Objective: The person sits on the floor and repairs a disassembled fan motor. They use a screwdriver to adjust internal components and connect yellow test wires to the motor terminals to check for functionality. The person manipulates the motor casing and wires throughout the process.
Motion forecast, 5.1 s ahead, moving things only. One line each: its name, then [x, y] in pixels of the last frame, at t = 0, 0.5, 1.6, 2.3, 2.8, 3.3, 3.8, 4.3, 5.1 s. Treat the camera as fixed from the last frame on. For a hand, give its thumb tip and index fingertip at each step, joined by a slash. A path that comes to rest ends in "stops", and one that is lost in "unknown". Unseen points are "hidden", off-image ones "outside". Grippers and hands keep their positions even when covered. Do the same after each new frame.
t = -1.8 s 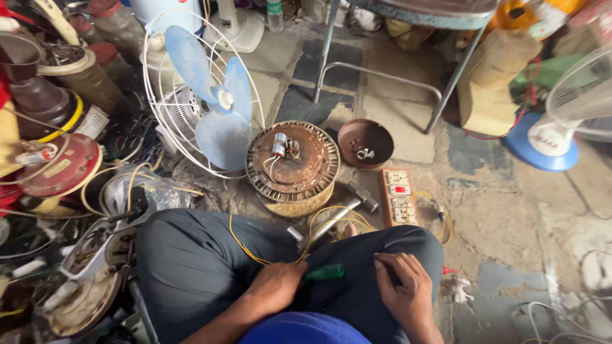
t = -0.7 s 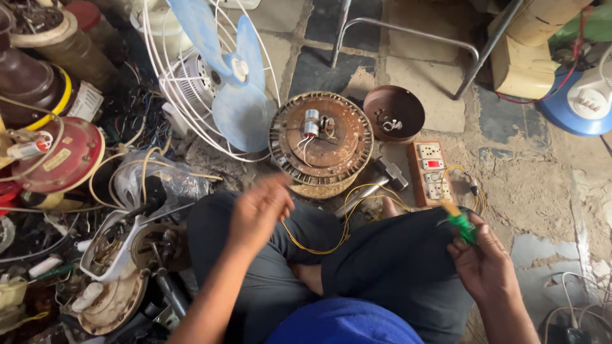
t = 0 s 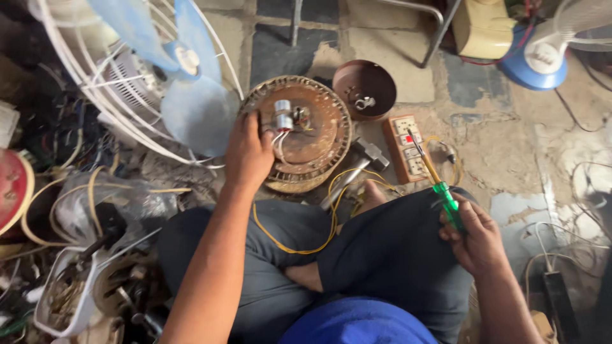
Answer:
green-handled screwdriver: [439, 185] [426, 187] [428, 185] [381, 194] [336, 172] [335, 166] [335, 163] [332, 155] [335, 158]
round rusty fan motor: [295, 131] [296, 127] [292, 127] [295, 125] [285, 124] stops
silver capacitor with white leads: [283, 115] [283, 115] [284, 109] [309, 108] [298, 100] [304, 107] stops
left hand: [266, 132]/[251, 111] [265, 114]/[249, 104] [291, 120]/[277, 107] [306, 129]/[289, 94] [298, 124]/[280, 100] [294, 124]/[286, 95] stops
right hand: [464, 204]/[448, 196] [460, 204]/[446, 194] [464, 203]/[447, 193] [391, 203]/[383, 202] [344, 192]/[345, 171] [341, 184]/[343, 163] [340, 187]/[343, 163] [338, 173]/[344, 154] [342, 171]/[345, 164]

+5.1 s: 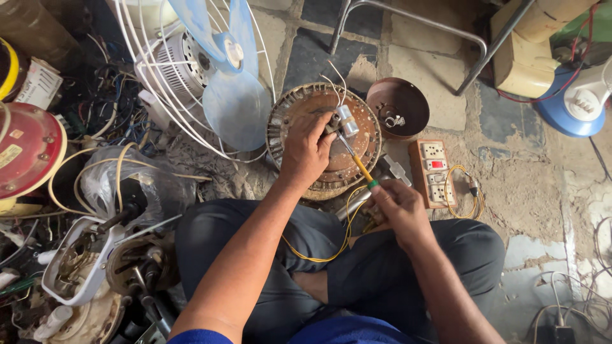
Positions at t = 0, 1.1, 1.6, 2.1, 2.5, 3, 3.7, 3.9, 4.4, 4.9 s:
green-handled screwdriver: [367, 176] [365, 165] [359, 156] [359, 152] [358, 149] [355, 144] [358, 138] [360, 187] [347, 179] [346, 179]
silver capacitor with white leads: [347, 120] [345, 126] [341, 123] [336, 120] [334, 119] [333, 119] [324, 119] [329, 114] stops
left hand: [335, 135]/[331, 113] [338, 139]/[327, 103] [337, 137]/[326, 105] [338, 137]/[329, 123] [337, 137]/[328, 122] [335, 136]/[326, 126] [333, 135]/[325, 122] [335, 135]/[329, 121] [342, 135]/[335, 127] [340, 134]/[334, 129]
right hand: [373, 190]/[376, 184] [364, 172]/[374, 170] [363, 163]/[368, 162] [360, 161]/[371, 155] [362, 155]/[368, 150] [360, 149]/[365, 149] [357, 137]/[362, 146] [356, 130]/[353, 137] [354, 126]/[356, 134] [354, 125]/[357, 135]

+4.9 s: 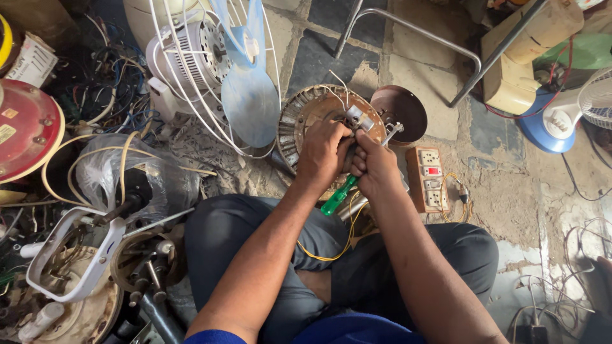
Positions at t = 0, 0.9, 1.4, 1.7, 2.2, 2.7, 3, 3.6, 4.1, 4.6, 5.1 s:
green-handled screwdriver: [349, 183] [345, 183] [344, 182] [355, 196] [430, 181] [412, 167] [403, 276] [432, 188] [426, 119] [424, 118] [415, 118]
silver capacitor with white leads: [360, 118] [360, 115] [363, 115] [385, 128] [432, 126] [412, 118] [412, 118] [412, 118] [412, 118] [412, 118] hidden
left hand: [351, 139]/[347, 133] [350, 140]/[344, 134] [353, 139]/[348, 134] [368, 149]/[361, 142] [322, 128]/[320, 115] [289, 124]/[292, 107] [296, 123]/[292, 107] [346, 136]/[311, 96] [350, 131]/[342, 103] [342, 124]/[340, 119] [341, 125]/[340, 118]
right hand: [361, 131]/[363, 141] [360, 128]/[361, 139] [363, 129]/[362, 141] [379, 143]/[374, 149] [420, 137]/[424, 146] [421, 121]/[415, 129] [412, 222]/[397, 225] [451, 201]/[461, 192] [444, 118]/[474, 92] [436, 112]/[464, 86] [427, 108]/[451, 85]

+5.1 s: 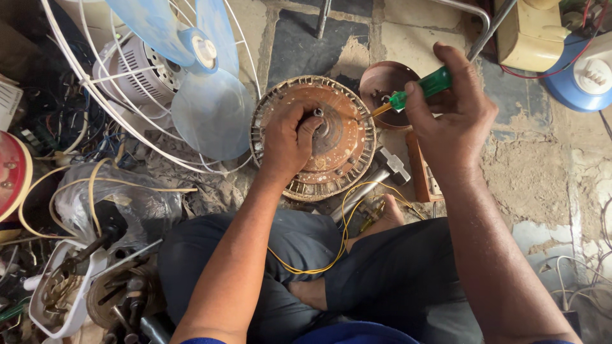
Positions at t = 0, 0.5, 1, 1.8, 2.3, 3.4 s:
left hand: [318, 117]/[316, 110] [320, 117]/[316, 111] [323, 120]/[278, 86] [326, 122]/[282, 90] [327, 123]/[282, 90] [320, 130]/[288, 97]
right hand: [415, 85]/[441, 52] [416, 85]/[438, 54] [438, 24]/[411, 69] [464, 36]/[428, 70] [452, 38]/[421, 70] [426, 66]/[400, 103]

